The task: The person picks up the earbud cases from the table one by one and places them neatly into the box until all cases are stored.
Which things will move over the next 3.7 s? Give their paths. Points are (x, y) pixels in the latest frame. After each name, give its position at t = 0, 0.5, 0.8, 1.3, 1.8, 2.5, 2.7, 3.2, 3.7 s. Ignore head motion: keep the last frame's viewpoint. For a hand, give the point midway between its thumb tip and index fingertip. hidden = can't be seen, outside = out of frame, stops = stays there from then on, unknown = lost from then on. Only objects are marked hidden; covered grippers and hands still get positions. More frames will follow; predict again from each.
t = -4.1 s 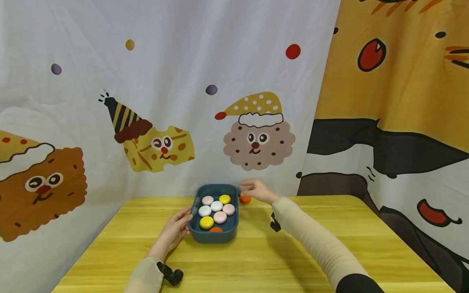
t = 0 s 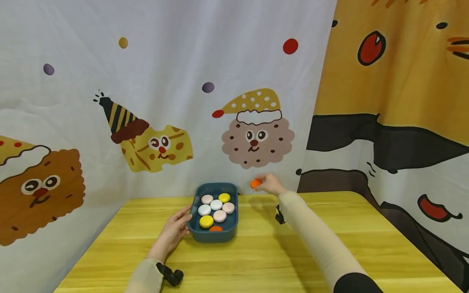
orange earbud case: (256, 184) (257, 180) (255, 179) (246, 180) (240, 185) (230, 196) (228, 201) (227, 213) (227, 221)
right hand: (256, 185) (257, 180) (255, 180) (245, 181) (239, 186) (228, 198) (227, 203) (225, 215) (225, 217)

